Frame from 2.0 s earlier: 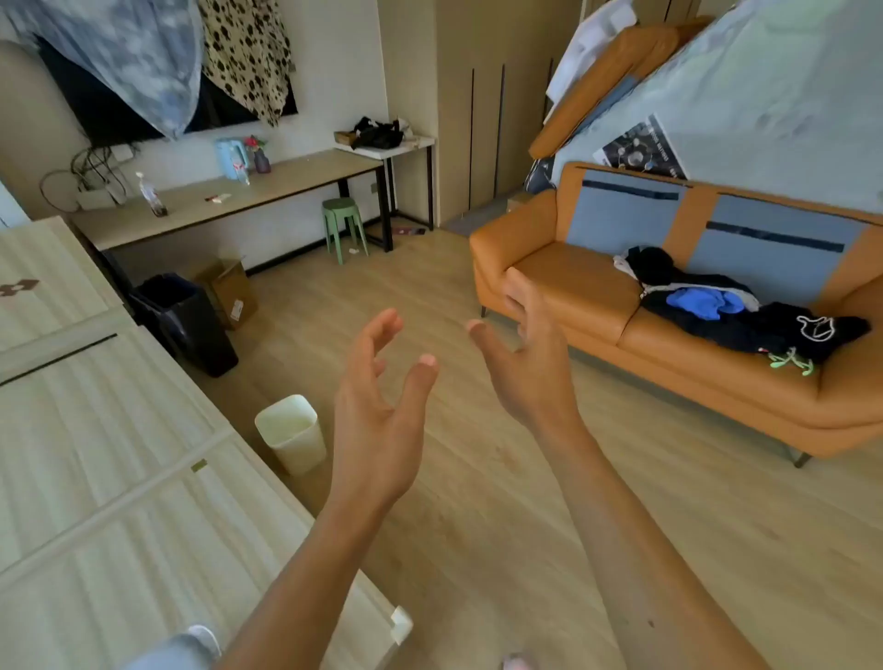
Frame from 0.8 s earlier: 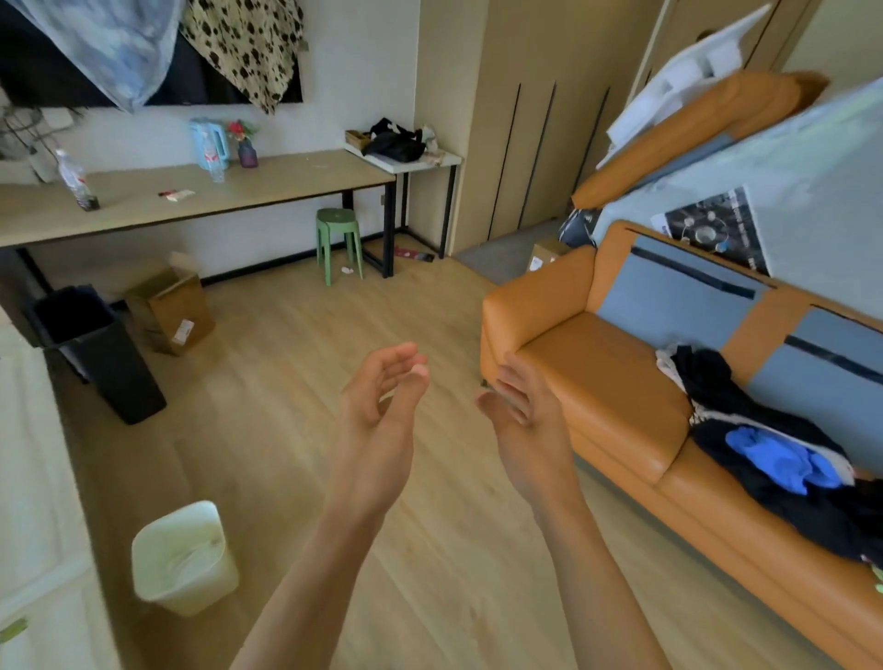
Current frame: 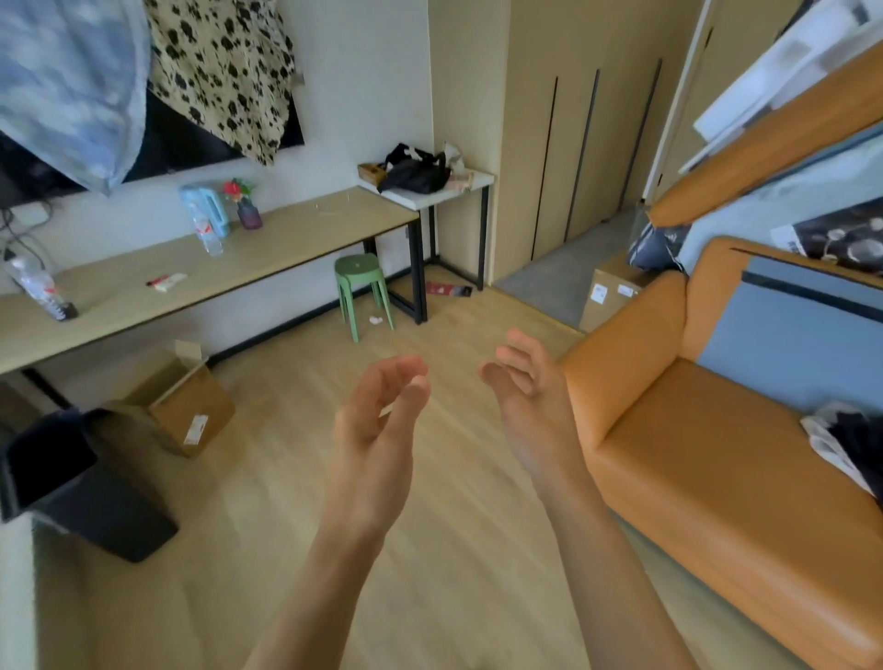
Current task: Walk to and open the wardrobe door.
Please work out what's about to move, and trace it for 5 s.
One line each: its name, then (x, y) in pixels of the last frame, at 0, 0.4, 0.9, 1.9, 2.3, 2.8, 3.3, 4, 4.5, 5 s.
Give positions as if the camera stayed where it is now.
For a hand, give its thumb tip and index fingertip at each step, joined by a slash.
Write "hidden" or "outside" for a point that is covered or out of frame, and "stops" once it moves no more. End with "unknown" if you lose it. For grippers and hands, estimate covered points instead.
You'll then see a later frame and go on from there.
wooden wardrobe door with long black handle: (607, 117) (607, 117) (607, 117) (607, 117) (607, 117) (607, 117) (607, 117) (607, 117) (607, 117) (602, 88)
left hand: (416, 380)/(432, 366) (405, 247)/(412, 245) (414, 168)/(417, 168) (514, 123)/(517, 126) (552, 102)/(553, 107) (585, 95)/(586, 95) (604, 86)/(605, 86) (614, 73)/(613, 72) (614, 68)/(612, 68) (611, 65)/(608, 65)
right hand: (482, 360)/(503, 326) (448, 257)/(466, 239) (449, 200)/(467, 191) (532, 146)/(541, 144) (563, 123)/(573, 119) (594, 105)/(601, 104) (611, 91)/(617, 91) (614, 77)/(614, 77) (605, 73)/(603, 73) (600, 76)/(599, 74)

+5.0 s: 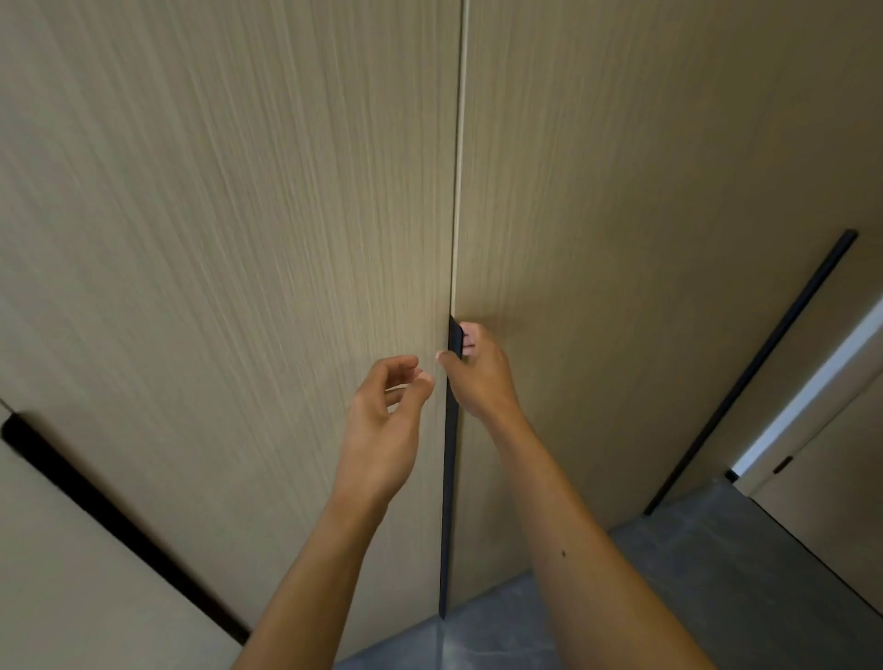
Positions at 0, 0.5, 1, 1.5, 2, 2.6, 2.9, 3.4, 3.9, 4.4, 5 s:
wooden wardrobe door with long black handle: (573, 297) (619, 282) (739, 289) (785, 355) (809, 333) (854, 289) (845, 293) hidden hidden hidden hidden
plain wooden wardrobe door without handle: (269, 325) (269, 325) (269, 325) (269, 325) (269, 325) (269, 325) (269, 325) (269, 325) (269, 325) (202, 216) (132, 179)
left hand: (420, 369)/(419, 354) (597, 316)/(572, 265) (820, 347)/(791, 395) outside outside outside outside outside (598, 182)/(597, 123) (498, 196)/(474, 156) (476, 161)/(495, 82)
right hand: (442, 348)/(459, 322) (536, 418)/(550, 417) (706, 441)/(736, 446) (807, 462)/outside outside outside outside (820, 339)/outside (448, 260)/(464, 238) (427, 274)/(430, 239) (495, 502)/(481, 438)

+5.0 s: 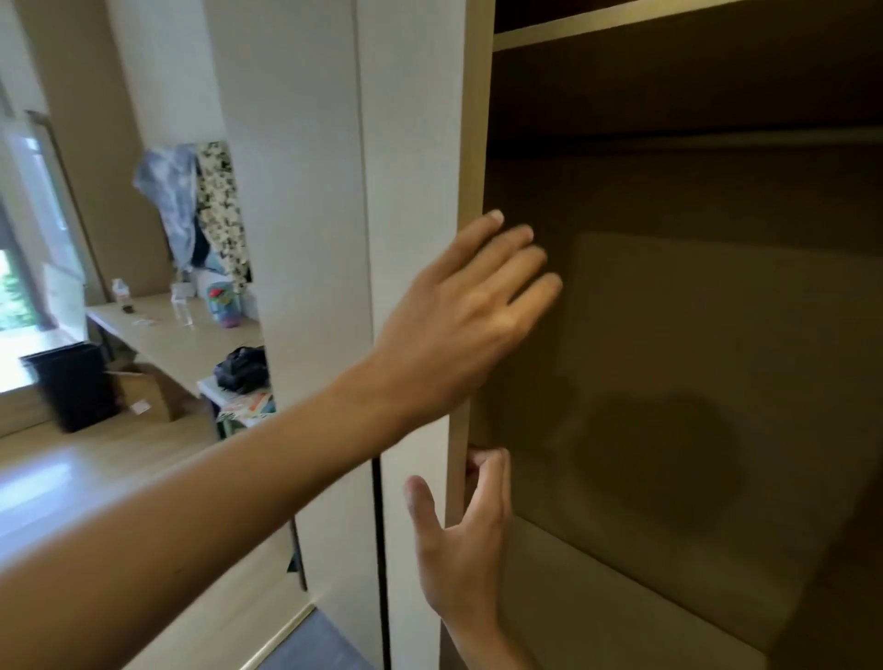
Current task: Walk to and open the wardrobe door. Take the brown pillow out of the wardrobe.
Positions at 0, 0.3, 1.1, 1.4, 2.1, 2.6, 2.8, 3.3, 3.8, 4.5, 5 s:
brown leather pillow: hidden (508, 2) (508, 2) (508, 2) (508, 2) (508, 2) (508, 2) outside outside outside outside
plain wooden wardrobe door without handle: (418, 276) (346, 337) (231, 284) (230, 279) (215, 279) outside stops
left hand: (495, 303)/(532, 268) (341, 272)/(407, 196) (175, 265)/(167, 164) (133, 251)/(110, 167) (175, 228)/(124, 150) (386, 124)/(350, 53) (486, 27)/outside outside outside outside outside
right hand: (407, 477)/(446, 462) (372, 440)/(355, 467) (141, 395)/(177, 331) (75, 375)/(120, 305) (122, 359)/(149, 288) (401, 171)/(431, 97) (506, 39)/outside outside outside outside outside

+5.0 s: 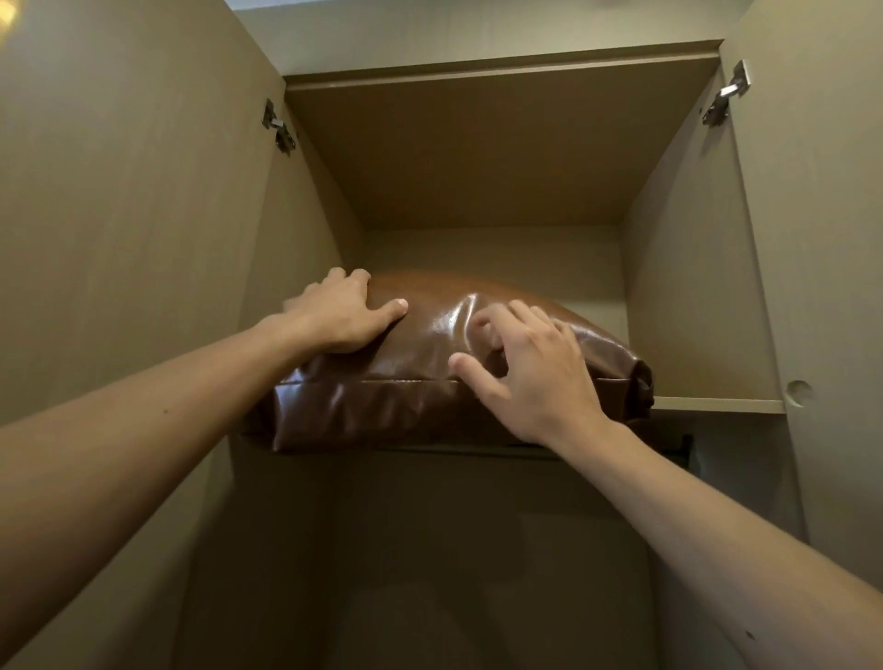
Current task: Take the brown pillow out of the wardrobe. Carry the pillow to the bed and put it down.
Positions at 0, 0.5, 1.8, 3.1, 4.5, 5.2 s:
brown leather pillow: (444, 366) (428, 383) (278, 472) hidden outside outside
left hand: (406, 300)/(361, 278) (396, 345)/(336, 306) (36, 443)/outside unknown
right hand: (453, 347)/(472, 336) (476, 349)/(545, 310) (419, 445)/(455, 403) unknown

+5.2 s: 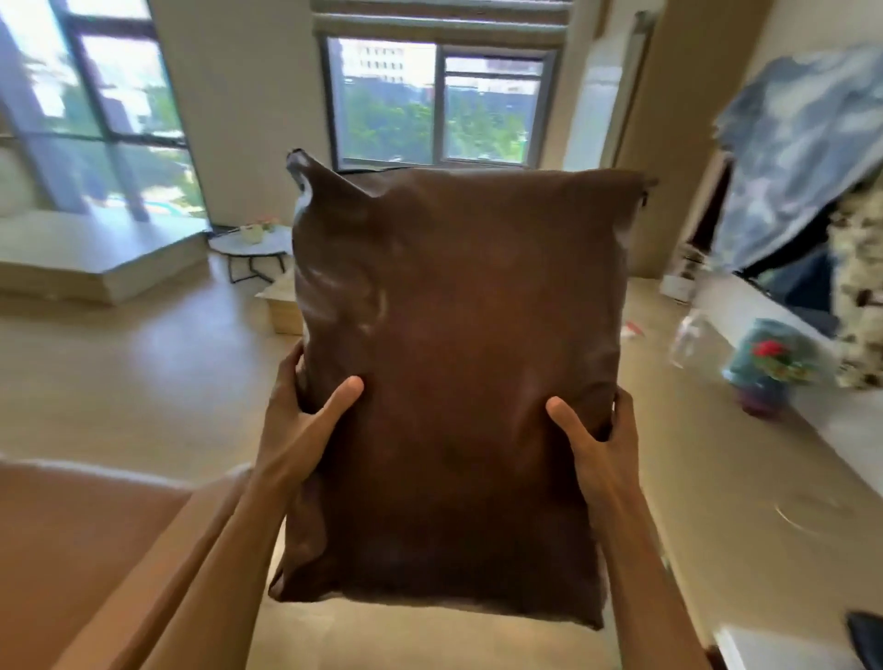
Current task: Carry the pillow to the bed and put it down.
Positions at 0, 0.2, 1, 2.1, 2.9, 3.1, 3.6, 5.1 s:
brown leather pillow: (458, 394) (400, 349) (309, 244) (166, 202) (16, 187) outside outside outside
left hand: (355, 377)/(310, 331) (310, 325)/(281, 313) (262, 235)/(246, 238) (130, 191)/(114, 202) outside outside outside outside
right hand: (546, 398)/(592, 375) (468, 344)/(497, 329) (346, 238)/(355, 232) (191, 195)/(198, 198) (32, 174)/(39, 181) outside outside outside

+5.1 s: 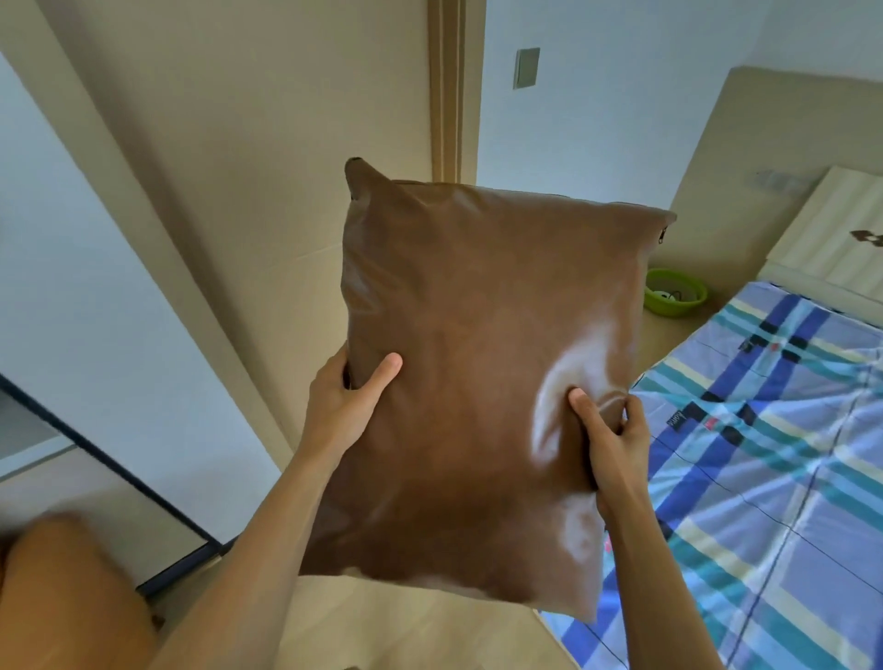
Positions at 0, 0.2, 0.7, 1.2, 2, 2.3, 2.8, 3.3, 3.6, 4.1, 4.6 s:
brown leather pillow: (480, 390) (480, 329) (512, 256) (602, 213) (735, 183) (793, 192) (863, 199) outside (882, 298) outside outside
left hand: (396, 346)/(380, 338) (415, 284)/(404, 285) (482, 213)/(484, 217) (581, 173)/(582, 182) (738, 144)/(735, 156) (808, 153)/(805, 168) outside outside outside outside outside
right hand: (574, 391)/(595, 404) (553, 337)/(572, 350) (567, 271)/(578, 289) (644, 222)/(658, 242) (770, 195)/(785, 208) (829, 197)/(842, 215) outside outside outside outside outside

